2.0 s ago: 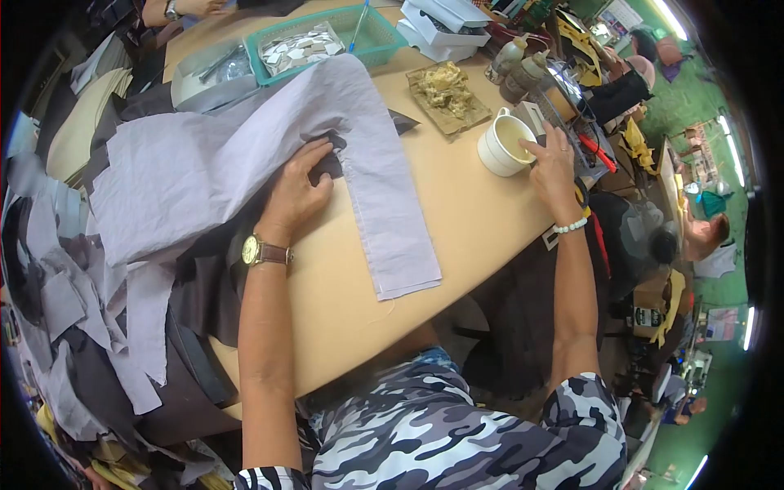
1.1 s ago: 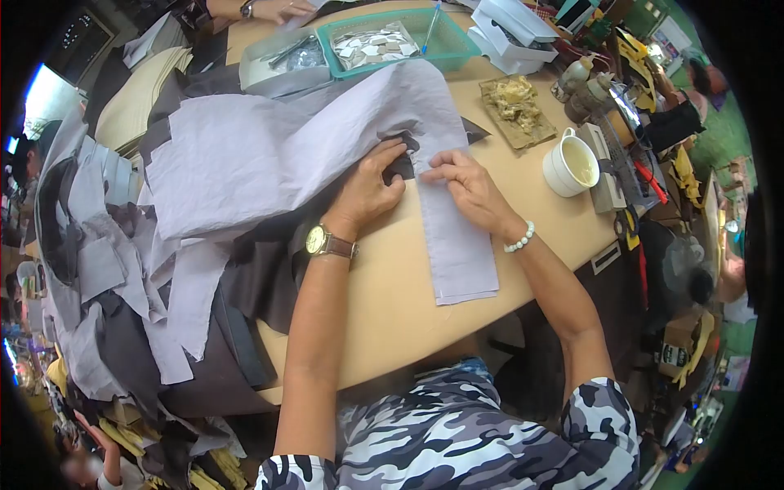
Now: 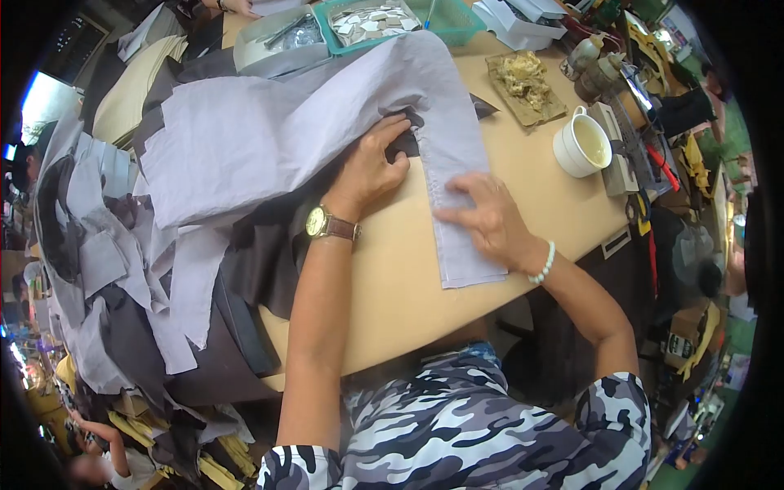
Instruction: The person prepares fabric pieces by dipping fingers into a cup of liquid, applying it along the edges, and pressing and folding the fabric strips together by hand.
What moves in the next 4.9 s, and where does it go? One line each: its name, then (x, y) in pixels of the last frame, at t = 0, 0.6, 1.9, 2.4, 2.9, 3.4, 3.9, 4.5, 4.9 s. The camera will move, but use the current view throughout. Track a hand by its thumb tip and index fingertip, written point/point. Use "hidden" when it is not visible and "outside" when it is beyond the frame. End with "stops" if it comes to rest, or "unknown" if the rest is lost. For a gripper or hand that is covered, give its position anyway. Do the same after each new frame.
right hand: (468, 217)/(443, 211) (463, 221)/(443, 214) (528, 208)/(504, 204) (471, 221)/(443, 214) (473, 220)/(447, 211) (476, 265)/(456, 248) (472, 293)/(456, 273) (473, 275)/(455, 246) (480, 293)/(466, 279)

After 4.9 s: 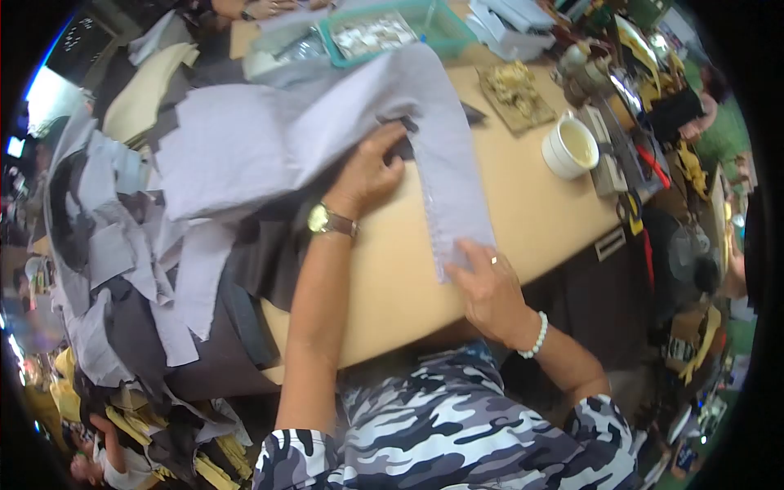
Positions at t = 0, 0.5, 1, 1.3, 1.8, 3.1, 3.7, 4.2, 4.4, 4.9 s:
lavender and dark grey sewn fabric piece: (306, 137) (302, 138) (292, 142) (134, 119) (89, 211) (87, 229) stops
dark grey fabric piece with lavender lining: hidden hidden hidden hidden hidden (276, 402) (208, 454) (290, 286) (304, 290) (300, 281)
left hand: (398, 159)/(404, 128) (343, 160)/(352, 138) (223, 99)/(234, 74) unknown
right hand: (470, 286)/(456, 273) (514, 238)/(521, 209) (514, 235)/(522, 206) (515, 232)/(528, 203) (514, 244)/(530, 203) (517, 221)/(534, 193) (517, 225)/(536, 197) (527, 233)/(547, 204) (528, 229)/(544, 196) (455, 197)/(409, 162)

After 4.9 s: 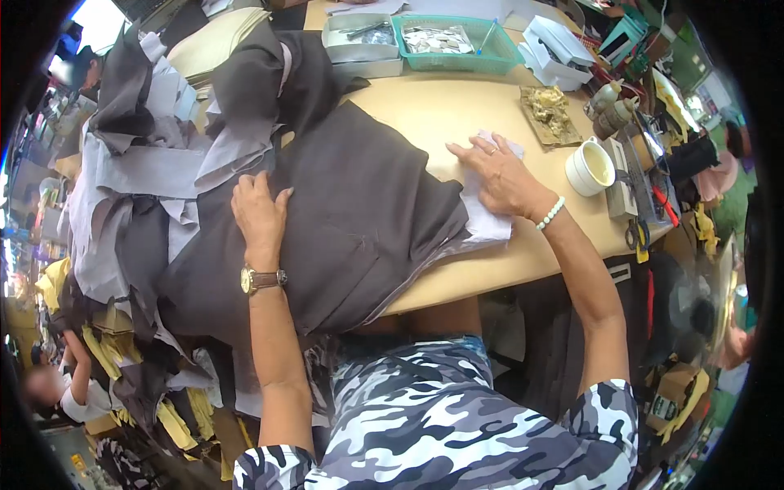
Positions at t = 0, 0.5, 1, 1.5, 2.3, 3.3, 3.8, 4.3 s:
dark grey fabric piece with lavender lining: (331, 227) (306, 218) (310, 115) (373, 133) (372, 121) (344, 132) (387, 166) (337, 191)
left hand: (285, 191)/(266, 174) (147, 224)/(133, 229) unknown
right hand: (486, 184)/(453, 143) (535, 220)/(540, 169) (509, 187)/(526, 133) (495, 224)/(519, 187) (488, 245)/(512, 202) (487, 204)/(508, 162) (551, 212)/(567, 190) (616, 150)/(608, 116)

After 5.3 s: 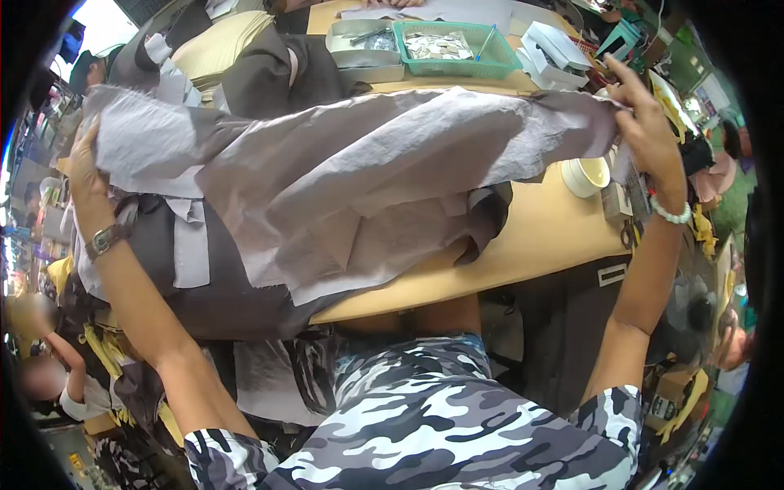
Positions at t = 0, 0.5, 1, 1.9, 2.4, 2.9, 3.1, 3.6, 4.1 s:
dark grey fabric piece with lavender lining: (361, 184) (390, 61) (381, 53) (400, 103) (400, 104) (395, 95) (379, 99) (386, 101) (394, 93)
left hand: (94, 116)/(97, 112) (114, 21)/(111, 11) (157, 177)/(162, 156) (497, 276)/(497, 239) (491, 231)/(497, 222) (483, 169)/(485, 150) (426, 111)/(425, 96) (474, 155)/(474, 136) (481, 163)/(487, 148)
right hand: (622, 106)/(606, 55) (573, 1)/outside (567, 116)/(552, 86) (473, 178)/(477, 123) (482, 148)/(466, 108) (505, 216)/(539, 191) (501, 218)/(536, 189) (495, 209)/(530, 171) (505, 206)/(523, 160)

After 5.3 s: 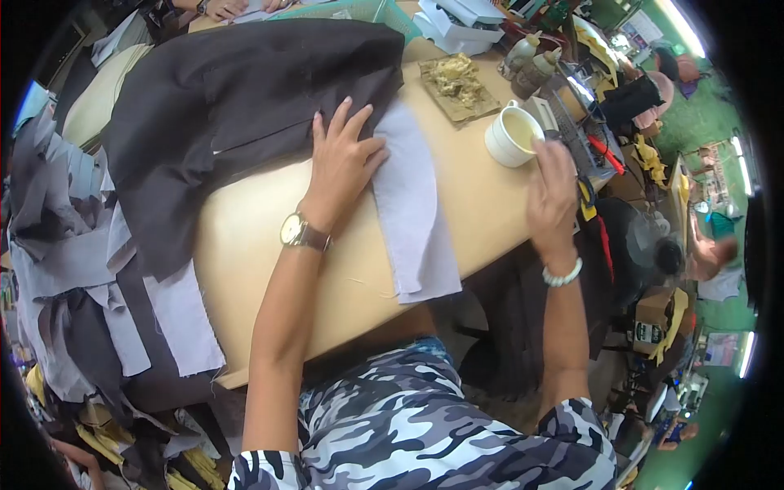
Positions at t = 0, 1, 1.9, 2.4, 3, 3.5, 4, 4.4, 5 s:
left hand: (383, 151)/(380, 140) (380, 171)/(377, 122) (380, 192)/(347, 123) (380, 197)/(345, 123) unknown
right hand: (530, 180)/(527, 151) (496, 151)/(470, 126) (405, 172)/(376, 150) (392, 177)/(375, 150) (392, 175)/(372, 148) (399, 179)/(376, 166) (399, 186)/(378, 178) (409, 205)/(387, 200) (547, 152)/(535, 135)

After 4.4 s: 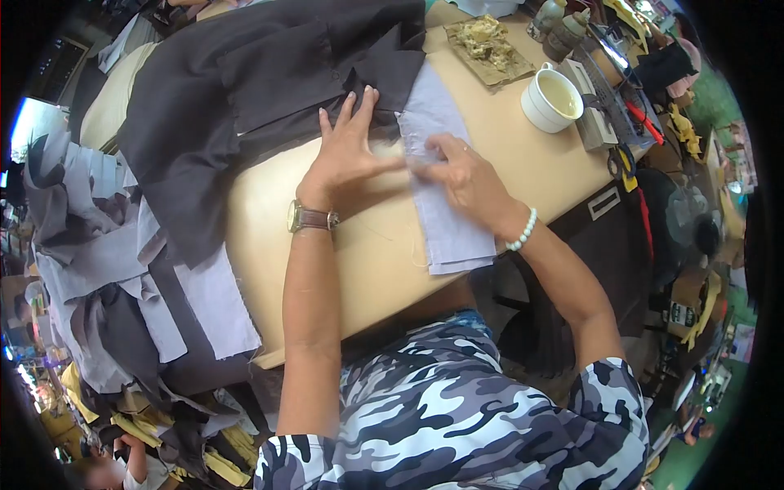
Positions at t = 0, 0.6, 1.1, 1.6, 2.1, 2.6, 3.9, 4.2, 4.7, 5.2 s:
left hand: (404, 158)/(370, 92) (380, 127)/(370, 94) stops
right hand: (445, 174)/(422, 170) (586, 117)/(572, 99) (556, 130)/(533, 119) (437, 154)/(409, 147) (445, 196)/(417, 191) (445, 215)/(417, 205) (581, 117)/(567, 98) (593, 117)/(583, 101) (468, 196)/(431, 191) (446, 230)/(415, 220)

